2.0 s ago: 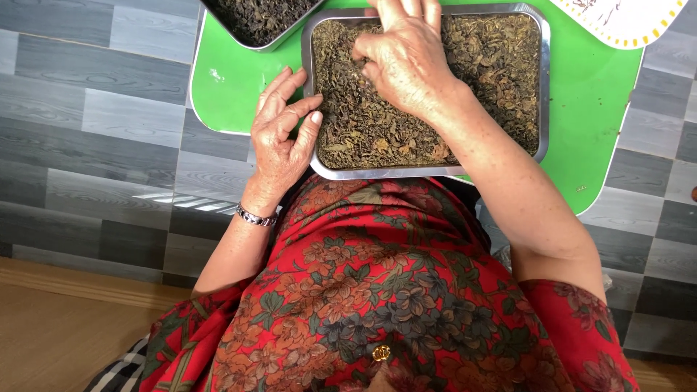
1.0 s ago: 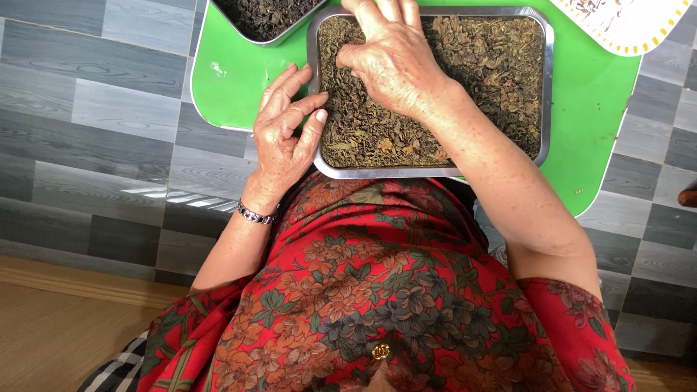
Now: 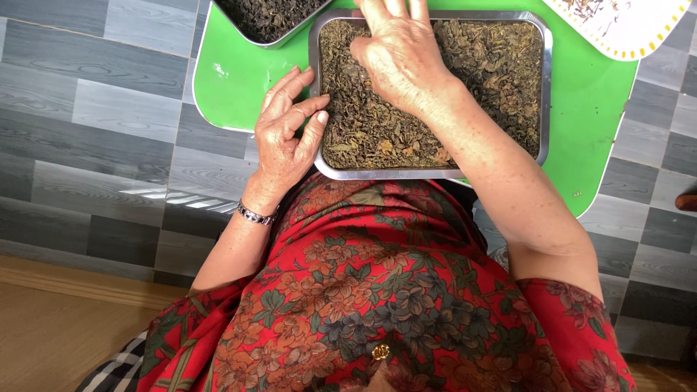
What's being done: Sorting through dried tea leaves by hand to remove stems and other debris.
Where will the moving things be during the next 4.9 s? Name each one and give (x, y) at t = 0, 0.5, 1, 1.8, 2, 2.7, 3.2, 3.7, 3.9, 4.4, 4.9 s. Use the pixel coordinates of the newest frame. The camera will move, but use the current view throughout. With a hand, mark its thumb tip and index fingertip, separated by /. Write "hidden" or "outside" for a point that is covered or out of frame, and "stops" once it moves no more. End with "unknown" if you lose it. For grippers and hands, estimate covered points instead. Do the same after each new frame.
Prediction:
small dried tea leaf piece: hidden hidden (370, 56) (381, 85) (385, 81) hidden hidden hidden hidden hidden hidden
left hand: (324, 112)/(328, 98) (324, 112)/(328, 99) (321, 106)/(324, 93) (377, 94)/(387, 82) (382, 87)/(391, 79) unknown
right hand: (365, 50)/(381, 65) (357, 55)/(361, 62) (379, 51)/(383, 54) (391, 78)/(392, 79) (393, 79)/(392, 75) (418, 111)/(422, 99) (423, 131)/(426, 118) (424, 132)/(427, 122) stops

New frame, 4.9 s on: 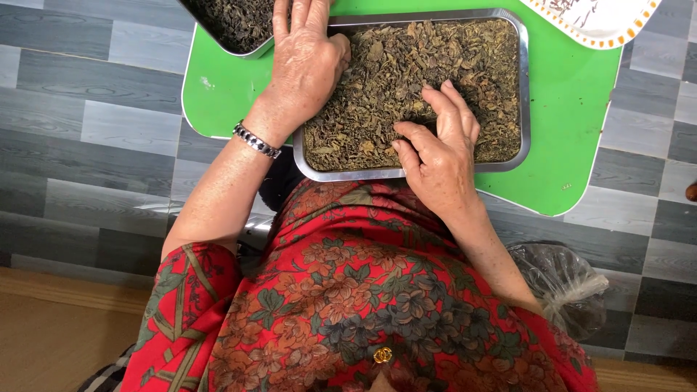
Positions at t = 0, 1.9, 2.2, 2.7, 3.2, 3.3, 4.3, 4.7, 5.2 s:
curled dried tea leaf: hidden hidden hidden hidden hidden hidden (330, 40) (333, 60) (329, 71)
left hand: (337, 48)/(337, 20) outside/(210, 35) (214, 38)/(225, 40) (219, 47)/(230, 49) (222, 50)/(231, 51) (222, 50)/(231, 51) (241, 57)/(250, 53) (336, 84)/(324, 56) (324, 77)/(321, 71)
right hand: (396, 137)/(397, 128) (350, 64)/(360, 70) (346, 58)/(345, 62) (347, 61)/(347, 64) (352, 67)/(353, 70) (356, 68)/(353, 70) (330, 37)/(328, 38) (333, 60)/(330, 59) (333, 66)/(331, 69)

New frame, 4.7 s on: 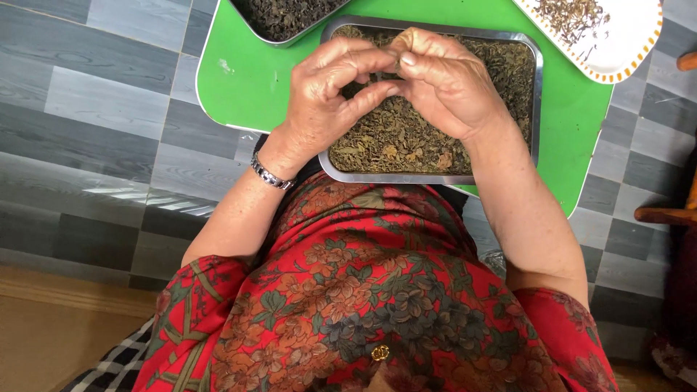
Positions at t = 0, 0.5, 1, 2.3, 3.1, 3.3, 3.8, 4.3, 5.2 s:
curled dried tea leaf: (396, 62) (390, 72) (375, 67) hidden hidden hidden hidden hidden hidden
left hand: (398, 86)/(393, 57) (383, 78)/(380, 71) (368, 67)/(371, 66) (240, 45)/(241, 32) (282, 60)/(284, 50) (283, 60)/(286, 50) (283, 60)/(285, 51) (283, 61)/(286, 52) (301, 69)/(306, 59)
right hand: (400, 62)/(392, 61) (399, 69)/(392, 70) (416, 72)/(401, 75) (407, 53)/(384, 57) (404, 55)/(391, 50) (389, 78)/(399, 68) (377, 66)/(358, 48) (370, 76)/(364, 61) (408, 65)/(386, 73)

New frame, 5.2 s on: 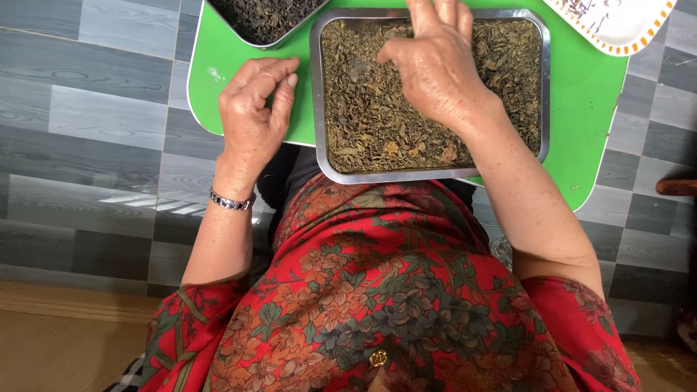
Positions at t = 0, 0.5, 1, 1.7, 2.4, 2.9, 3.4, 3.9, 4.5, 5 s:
left hand: (292, 74)/(296, 64) (312, 85)/(315, 75) (356, 105)/(341, 81) (361, 132)/(349, 97) (361, 129)/(348, 92) (374, 123)/(348, 73) (367, 142)/(350, 95) (352, 90)/(347, 77) (366, 84)/(352, 76) (376, 58)/(368, 64)
right hand: (404, 57)/(382, 69) (392, 66)/(350, 66) (373, 90)/(347, 80) (373, 65)/(354, 61) (412, 68)/(397, 64) (399, 66)/(382, 60) (393, 67)/(365, 54) (401, 80)/(376, 81) (397, 86)/(381, 92) (402, 85)/(390, 74)

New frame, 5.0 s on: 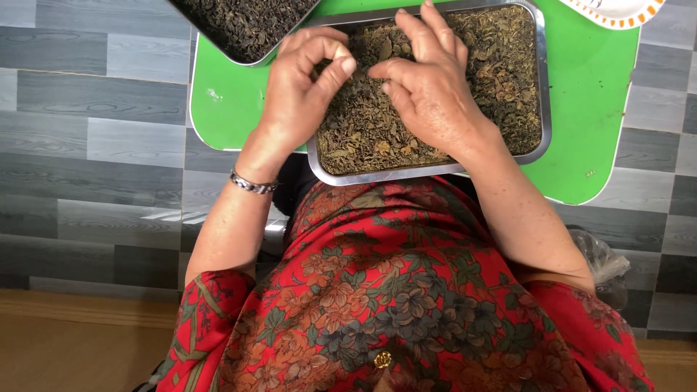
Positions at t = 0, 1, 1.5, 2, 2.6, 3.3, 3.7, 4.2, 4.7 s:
left hand: (353, 62)/(347, 68) (355, 74)/(358, 74) (361, 82)/(360, 70) (358, 83)/(357, 68) (264, 7)/outside (392, 129)/(386, 131) (279, 35)/(287, 45) (241, 38)/(240, 47) (303, 94)/(302, 88)
right hand: (388, 84)/(375, 75) (380, 77)/(377, 65) (375, 76)/(373, 78) (386, 74)/(383, 77) (397, 80)/(396, 81) (405, 124)/(404, 125) (395, 141)/(396, 134) (394, 146)/(394, 139) (362, 61)/(353, 65)

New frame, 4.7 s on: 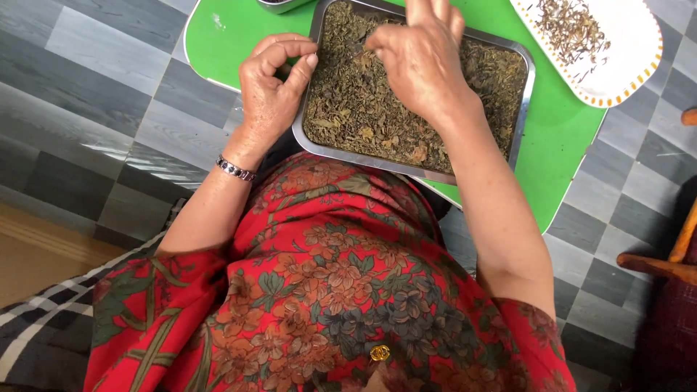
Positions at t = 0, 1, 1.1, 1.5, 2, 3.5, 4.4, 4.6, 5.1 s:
right hand: (377, 49)/(367, 49) (369, 51)/(357, 49) (373, 51)/(360, 53) (358, 65)/(354, 49) (374, 45)/(378, 43) unknown

